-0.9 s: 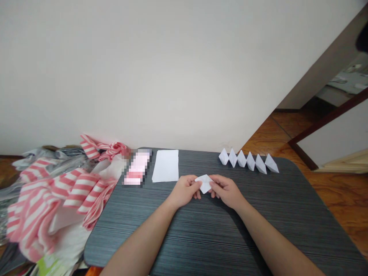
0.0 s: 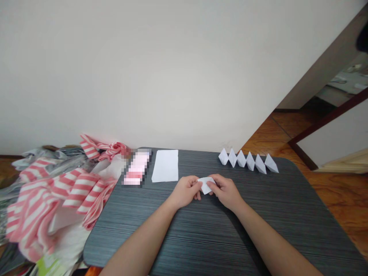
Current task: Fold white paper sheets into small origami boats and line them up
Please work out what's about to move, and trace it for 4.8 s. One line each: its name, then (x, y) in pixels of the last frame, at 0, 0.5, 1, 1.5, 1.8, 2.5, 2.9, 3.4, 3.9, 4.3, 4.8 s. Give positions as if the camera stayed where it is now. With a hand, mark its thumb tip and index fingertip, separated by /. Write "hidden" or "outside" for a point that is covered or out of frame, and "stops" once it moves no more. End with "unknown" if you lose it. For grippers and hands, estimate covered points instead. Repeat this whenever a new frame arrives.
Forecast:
right hand: (209, 183)/(206, 181) (209, 188)/(202, 183) (210, 189)/(202, 182) (211, 184)/(206, 183) (210, 183)/(209, 189) (207, 185)/(208, 189) (207, 185)/(208, 190) (211, 182)/(210, 188) (210, 184)/(209, 186) (210, 183)/(211, 191) (208, 185)/(210, 193)

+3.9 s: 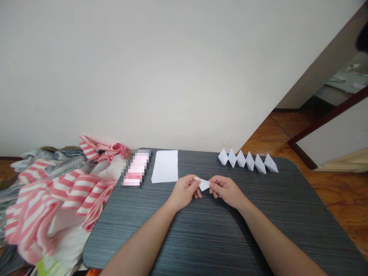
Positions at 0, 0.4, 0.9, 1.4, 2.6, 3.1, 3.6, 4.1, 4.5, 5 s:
right hand: (210, 184)/(209, 187) (210, 183)/(211, 192) (208, 185)/(210, 193) (209, 183)/(211, 193) (209, 183)/(210, 189) (208, 187)/(210, 194) stops

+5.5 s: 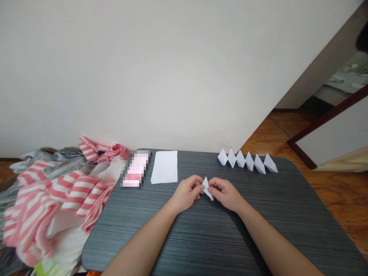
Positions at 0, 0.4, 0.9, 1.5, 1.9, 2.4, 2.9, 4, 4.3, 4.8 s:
left hand: (204, 186)/(205, 187) (205, 186)/(210, 189) (206, 191)/(209, 187) (204, 186)/(205, 181) (201, 182)/(203, 175) (203, 183)/(205, 182) (204, 185)/(205, 186) (207, 191)/(207, 196) stops
right hand: (208, 188)/(208, 192) (207, 191)/(209, 192) (208, 189)/(208, 192) (210, 186)/(206, 179) (213, 183)/(204, 179) (209, 188)/(205, 179) (208, 186)/(209, 191) (208, 187)/(206, 192) stops

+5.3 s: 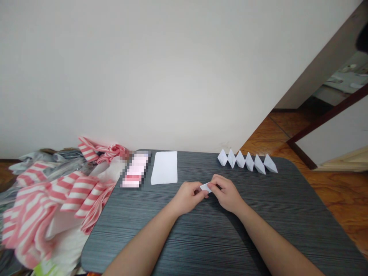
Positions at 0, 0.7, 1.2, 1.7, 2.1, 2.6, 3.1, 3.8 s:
white origami paper boat: (205, 187) (205, 185) (205, 182) (205, 185) (205, 192) (204, 189) (204, 181) (204, 178)
left hand: (207, 192)/(207, 198) (205, 188)/(205, 196) (206, 188)/(205, 195) (205, 186)/(206, 188) (205, 187)/(204, 193) (202, 183)/(204, 188) (196, 176)/(197, 178) (191, 175)/(192, 176)
right hand: (209, 184)/(211, 192) (208, 185)/(213, 193) (210, 183)/(215, 191) (209, 185)/(214, 194) (208, 187)/(207, 191) (209, 185)/(210, 190) (214, 180)/(212, 181) (217, 177)/(215, 179)

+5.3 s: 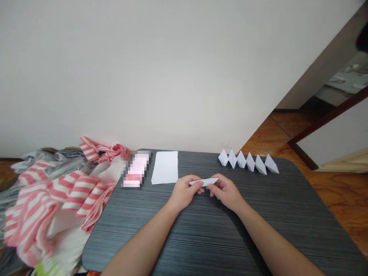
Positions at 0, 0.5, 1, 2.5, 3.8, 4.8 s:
left hand: (203, 183)/(203, 183) (203, 184)/(204, 185) (203, 184)/(203, 186) (206, 188)/(208, 192) stops
right hand: (210, 185)/(210, 183) (210, 184)/(210, 187) (209, 184)/(211, 188) (210, 186)/(211, 193) (212, 182)/(212, 190) (209, 187)/(211, 194)

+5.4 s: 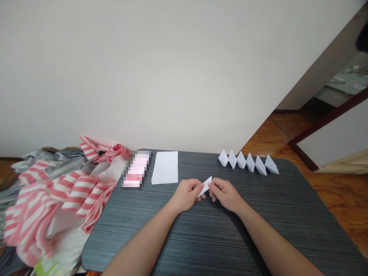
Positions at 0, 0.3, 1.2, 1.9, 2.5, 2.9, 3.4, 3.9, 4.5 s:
left hand: (204, 185)/(205, 193) (205, 186)/(206, 195) (205, 189)/(205, 198) (206, 187)/(207, 191) (208, 191)/(208, 190) (208, 189)/(207, 188) (204, 185)/(208, 187) (202, 185)/(204, 185) (202, 185)/(204, 187)
right hand: (210, 185)/(212, 194) (211, 185)/(213, 195) (214, 180)/(214, 188) (209, 187)/(211, 190) (209, 187)/(209, 192) (209, 187)/(211, 186) (211, 186)/(208, 187) stops

